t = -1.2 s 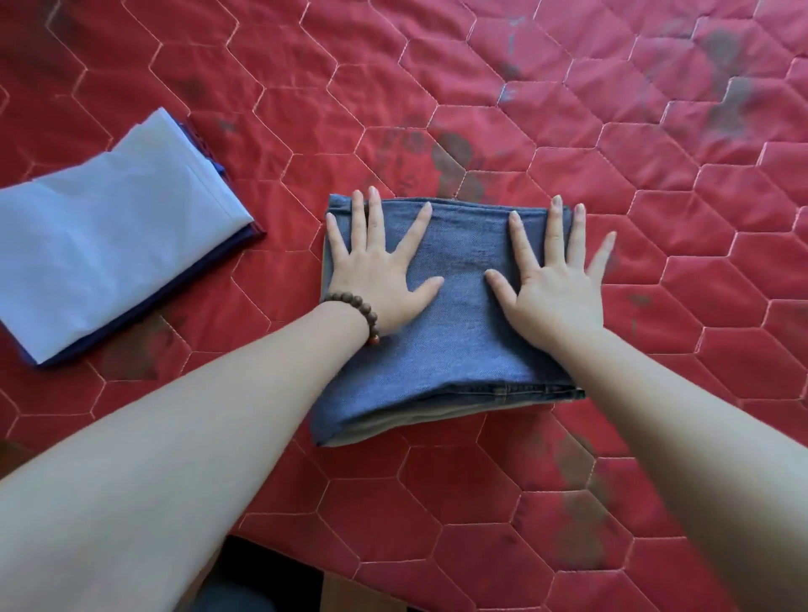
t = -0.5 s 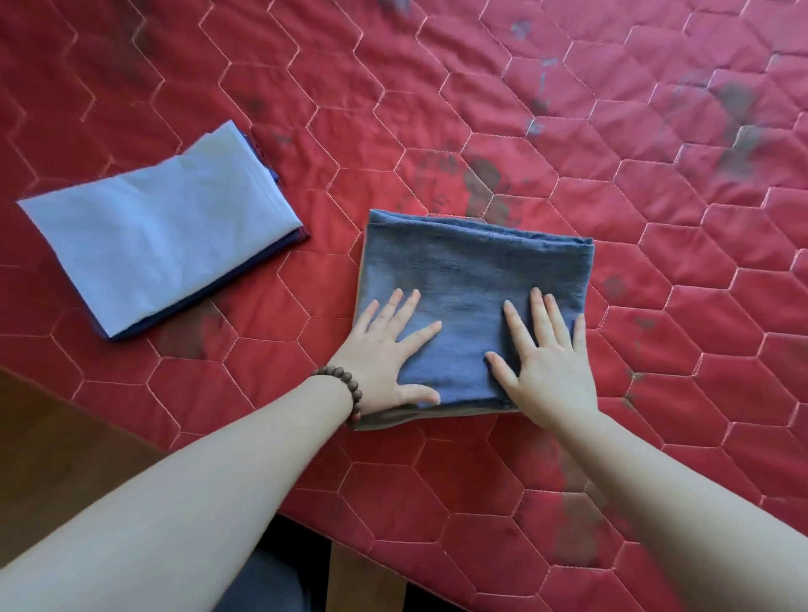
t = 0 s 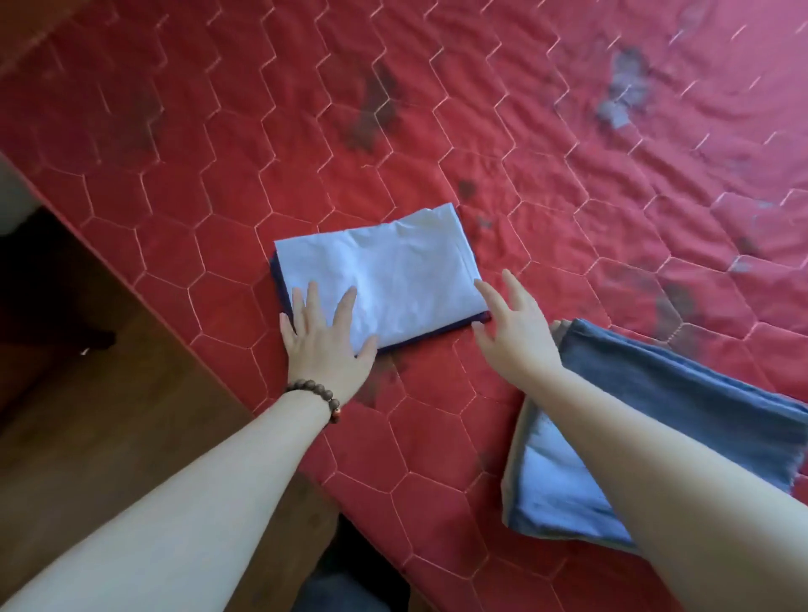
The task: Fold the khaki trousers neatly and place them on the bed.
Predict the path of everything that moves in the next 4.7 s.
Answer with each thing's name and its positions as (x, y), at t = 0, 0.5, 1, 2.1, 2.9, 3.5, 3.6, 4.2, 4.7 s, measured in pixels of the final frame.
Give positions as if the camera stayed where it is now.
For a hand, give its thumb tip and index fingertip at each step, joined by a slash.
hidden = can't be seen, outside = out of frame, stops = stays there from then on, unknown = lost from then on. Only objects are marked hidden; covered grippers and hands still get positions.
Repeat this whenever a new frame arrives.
folded white and navy garments: (379, 278) (373, 286) (417, 310) (656, 450) (663, 448) (663, 448) (663, 448) (651, 460) (639, 468)
folded blue jeans and khaki trousers: (656, 435) (656, 435) (656, 435) (656, 435) (656, 435) (656, 435) (656, 435) (585, 542) (569, 547)
left hand: (373, 331)/(350, 286) (333, 298)/(304, 260) (367, 318)/(345, 260) (592, 439)/(576, 369) (627, 436)/(635, 388) (625, 432)/(627, 376) (621, 435)/(608, 372) (614, 462)/(591, 377) (598, 466)/(576, 378)
right hand: (479, 325)/(480, 282) (431, 277)/(448, 232) (480, 306)/(490, 257) (746, 487)/(798, 446) (669, 447)/(692, 402) (716, 454)/(734, 409) (727, 455)/(764, 416) (724, 484)/(787, 445) (713, 503)/(782, 463)

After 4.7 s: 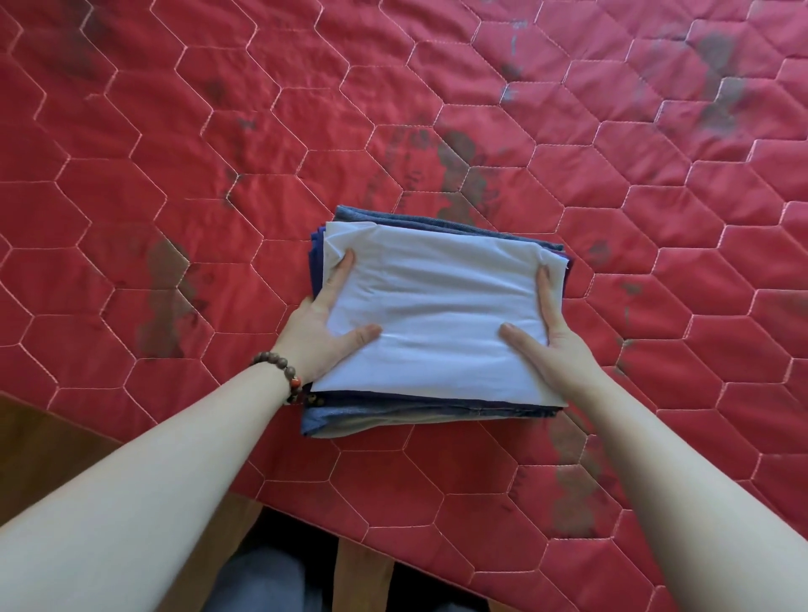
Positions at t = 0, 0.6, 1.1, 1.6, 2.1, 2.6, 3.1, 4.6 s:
folded white and navy garments: (439, 315) (427, 320) hidden hidden hidden hidden outside outside
folded blue jeans and khaki trousers: (404, 414) (374, 462) outside hidden outside outside outside outside
left hand: (383, 324)/(346, 247) (325, 335)/(260, 195) unknown
right hand: (502, 320)/(546, 260) (532, 348)/(612, 236) unknown

